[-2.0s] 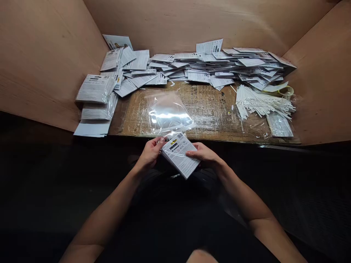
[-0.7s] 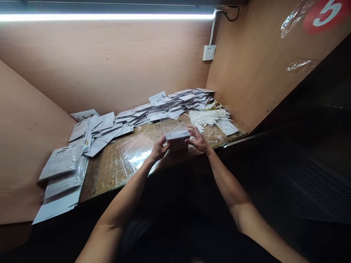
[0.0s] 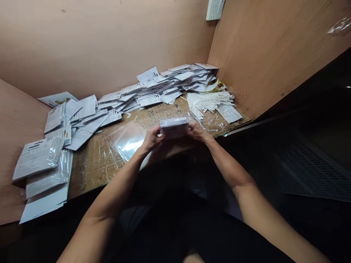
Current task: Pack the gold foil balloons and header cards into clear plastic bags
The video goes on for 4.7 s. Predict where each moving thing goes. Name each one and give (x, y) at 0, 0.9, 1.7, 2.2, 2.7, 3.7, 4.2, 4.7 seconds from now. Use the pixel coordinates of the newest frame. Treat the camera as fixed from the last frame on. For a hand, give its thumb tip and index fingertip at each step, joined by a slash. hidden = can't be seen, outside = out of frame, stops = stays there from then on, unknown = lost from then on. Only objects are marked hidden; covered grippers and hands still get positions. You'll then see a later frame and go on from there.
stack of carded foil balloons: (175, 128) (179, 124) (178, 122) (178, 123) (183, 136) (182, 135) (179, 134) (81, 169)
clear plastic bag: (175, 132) (181, 128) (179, 127) (178, 127) (183, 144) (182, 136) (179, 134) (81, 169)
right hand: (182, 132)/(182, 132) (190, 136)/(191, 130) (176, 144)/(172, 145) (171, 147)/(171, 148) (215, 169)/(217, 169) (193, 135)/(192, 137) (185, 130)/(183, 131) (84, 165)/(91, 170)

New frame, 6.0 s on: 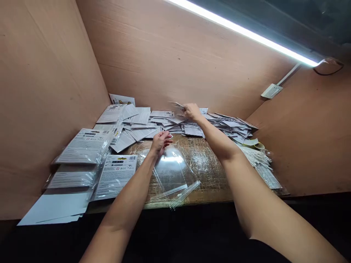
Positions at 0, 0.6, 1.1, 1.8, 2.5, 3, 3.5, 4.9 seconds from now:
stack of carded foil balloons: (179, 108) (184, 149) (186, 143) (190, 139) (213, 161) (219, 169) stops
small bunch of carded foil balloons: hidden hidden hidden hidden hidden hidden (171, 118) (190, 144)
left hand: (168, 130)/(169, 134) (182, 140)/(181, 138) (175, 133)/(175, 134) (183, 142)/(178, 138) (184, 142)/(181, 141) (180, 141)/(178, 143) (168, 136)/(167, 137) (182, 138)/(184, 141)
right hand: (183, 111)/(183, 111) (190, 142)/(191, 136) (194, 142)/(193, 139) (204, 139)/(200, 137) (216, 157)/(218, 151) (210, 150)/(211, 146) (172, 115)/(171, 116) (195, 143)/(194, 139)

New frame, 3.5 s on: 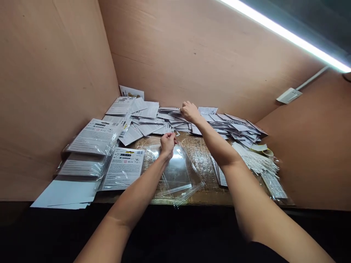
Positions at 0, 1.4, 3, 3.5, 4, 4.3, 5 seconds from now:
stack of carded foil balloons: (220, 172) (220, 172) (211, 148) (190, 135) (191, 141) (213, 157) (238, 173)
small bunch of carded foil balloons: (180, 115) (198, 144) hidden hidden hidden hidden hidden
header card with gold balloon: hidden hidden hidden (214, 121) (221, 123) (220, 151) hidden
left hand: (175, 133)/(174, 135) (191, 137)/(192, 140) (205, 157)/(199, 140) (188, 134)/(185, 132) (193, 138)/(185, 133) (213, 152)/(203, 143) (230, 179)/(227, 168)
right hand: (181, 112)/(180, 113) (204, 143)/(202, 138) (206, 153)/(213, 139) (209, 126)/(208, 120) (226, 130)/(227, 133) (217, 162)/(219, 173) (229, 181)/(233, 166)

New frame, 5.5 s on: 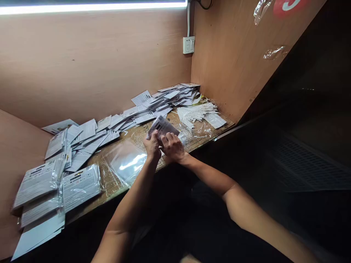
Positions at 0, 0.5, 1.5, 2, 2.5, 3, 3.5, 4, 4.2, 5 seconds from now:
stack of carded foil balloons: (163, 131) (171, 139) (176, 166) (184, 161) (180, 178) (182, 177) (183, 175) stops
left hand: (158, 130)/(157, 134) (171, 142)/(164, 138) (151, 160)/(148, 160) (157, 158)/(156, 156) (162, 156)/(160, 155) (163, 154)/(162, 154) (162, 154)/(161, 157) (162, 153)/(161, 155) (161, 155)/(161, 156) (165, 149)/(163, 151)
right hand: (160, 145)/(161, 139) (174, 148)/(173, 135) (180, 164)/(180, 161) (189, 160)/(189, 159) (184, 173)/(182, 170) (185, 171)/(182, 169) (187, 169)/(183, 168) (187, 169)/(183, 168) (184, 167)/(180, 166) (186, 168)/(183, 167)

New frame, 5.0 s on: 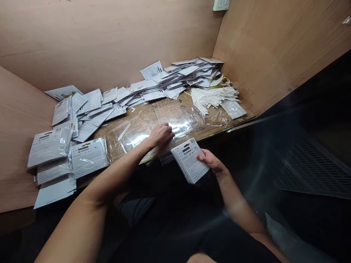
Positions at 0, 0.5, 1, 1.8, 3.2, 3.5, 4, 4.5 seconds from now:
stack of carded foil balloons: (190, 161) (189, 158) (186, 162) (191, 157) (170, 147) (165, 145) (166, 146) (170, 143)
clear plastic bag: (170, 126) (171, 121) (183, 123) (182, 128) (165, 122) (156, 115) (162, 114) (162, 110)
left hand: (174, 133)/(170, 134) (172, 132)/(172, 132) (172, 135)/(177, 130) (173, 144)/(175, 137) (145, 132)/(149, 126) (140, 136)/(144, 131) (145, 137)/(149, 141) (149, 131)/(151, 136)
right hand: (196, 156)/(191, 154) (194, 154)/(189, 150) (193, 159)/(185, 152) (199, 155)/(194, 145) (169, 143)/(172, 133) (164, 143)/(170, 134) (163, 138)/(169, 132) (165, 138)/(174, 130)

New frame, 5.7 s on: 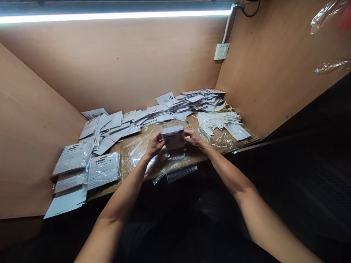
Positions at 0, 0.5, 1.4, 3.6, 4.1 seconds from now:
stack of carded foil balloons: (174, 138) (175, 142) (198, 150) (194, 146) (195, 146)
clear plastic bag: (174, 144) (176, 147) (200, 155) (195, 155) (195, 151)
left hand: (170, 142)/(165, 138) (169, 148)/(169, 147) (196, 149)/(196, 140) (198, 153)/(205, 144) (184, 170)/(188, 168)
right hand: (182, 141)/(182, 140) (183, 146)/(185, 146) (213, 158)/(219, 159) unknown

